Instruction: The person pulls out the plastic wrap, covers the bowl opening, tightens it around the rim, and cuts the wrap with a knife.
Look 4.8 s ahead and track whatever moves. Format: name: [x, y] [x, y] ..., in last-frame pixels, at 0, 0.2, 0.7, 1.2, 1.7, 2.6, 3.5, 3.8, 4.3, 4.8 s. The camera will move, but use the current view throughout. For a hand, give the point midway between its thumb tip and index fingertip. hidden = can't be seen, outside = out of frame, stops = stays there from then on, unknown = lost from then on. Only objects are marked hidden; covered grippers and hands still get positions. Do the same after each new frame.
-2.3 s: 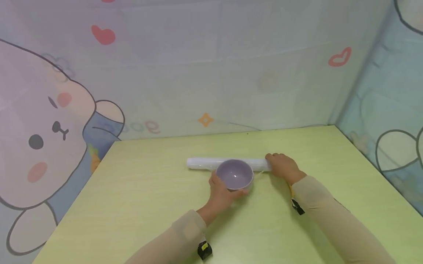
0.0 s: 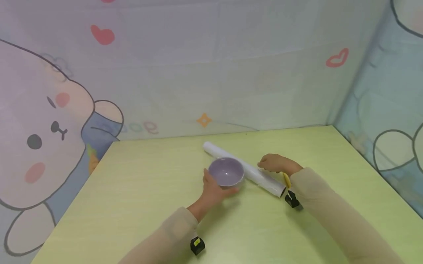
white roll of plastic wrap: [244, 169] [244, 168] [246, 169] [251, 170] [252, 172] [253, 174] [257, 178] [257, 178] [258, 178] [261, 178]
right hand: [254, 166] [251, 168] [251, 170] [255, 173] [255, 173] [244, 162] [250, 167] [252, 168] [254, 172] [257, 171]

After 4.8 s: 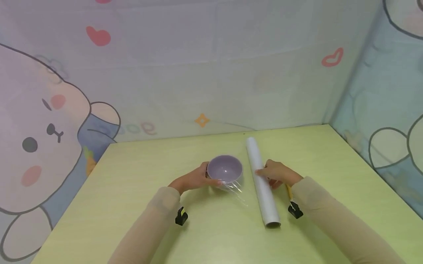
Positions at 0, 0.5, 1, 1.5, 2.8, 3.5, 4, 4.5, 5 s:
yellow utility knife: [289, 189] [289, 189] [289, 189] [289, 189] [289, 189] [291, 186] [291, 185] [293, 173] [287, 162]
right hand: [256, 171] [257, 176] [260, 174] [260, 175] [264, 179] [273, 170] [289, 185] [287, 172] [281, 166]

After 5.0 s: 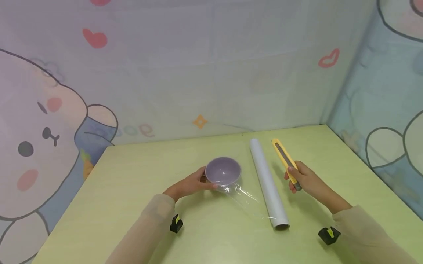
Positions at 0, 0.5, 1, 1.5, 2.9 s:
yellow utility knife: [287, 163] [288, 161] [291, 161] [285, 158] [272, 165]
left hand: [214, 174] [215, 174] [215, 174] [214, 173] [234, 145]
right hand: [280, 166] [284, 166] [285, 163] [277, 160] [267, 166]

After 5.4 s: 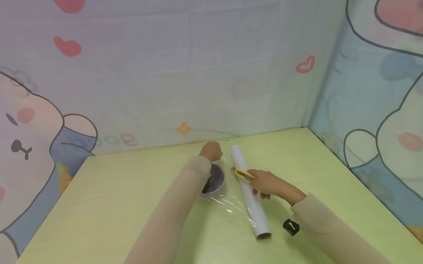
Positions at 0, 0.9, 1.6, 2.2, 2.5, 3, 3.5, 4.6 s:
yellow utility knife: [252, 179] [294, 221] [290, 198] [272, 179] [266, 175] [270, 168] [273, 168] [275, 169]
left hand: [217, 153] [215, 151] [212, 156] [200, 171] [199, 177] stops
right hand: [245, 174] [280, 212] [278, 189] [267, 178] [259, 173] [261, 165] [264, 164] [267, 167]

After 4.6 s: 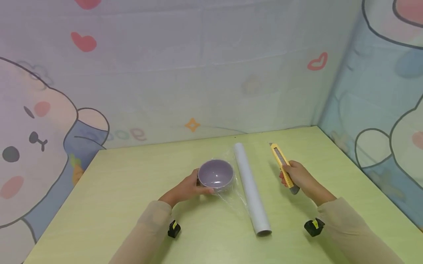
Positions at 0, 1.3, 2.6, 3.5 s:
white roll of plastic wrap: [250, 186] [250, 186] [250, 186] [255, 195]
yellow utility knife: [284, 167] [288, 176] stops
right hand: [276, 164] [283, 173] [234, 146] [234, 150]

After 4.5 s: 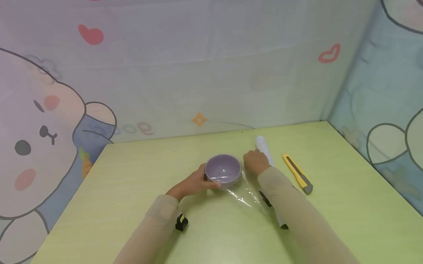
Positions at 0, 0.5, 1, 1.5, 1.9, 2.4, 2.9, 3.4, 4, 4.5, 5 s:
white roll of plastic wrap: [272, 176] [272, 176] [281, 175] [286, 175] [290, 173] stops
clear plastic wrap sheet: [239, 181] [239, 182] [239, 183] [238, 183] [236, 182] [235, 183] [234, 182] [235, 182] [235, 181] [235, 178] [233, 175]
right hand: [246, 162] [241, 170] [237, 175] [244, 175] [248, 189] [249, 202] [246, 199] [252, 199] [249, 192] [250, 183] [245, 172]

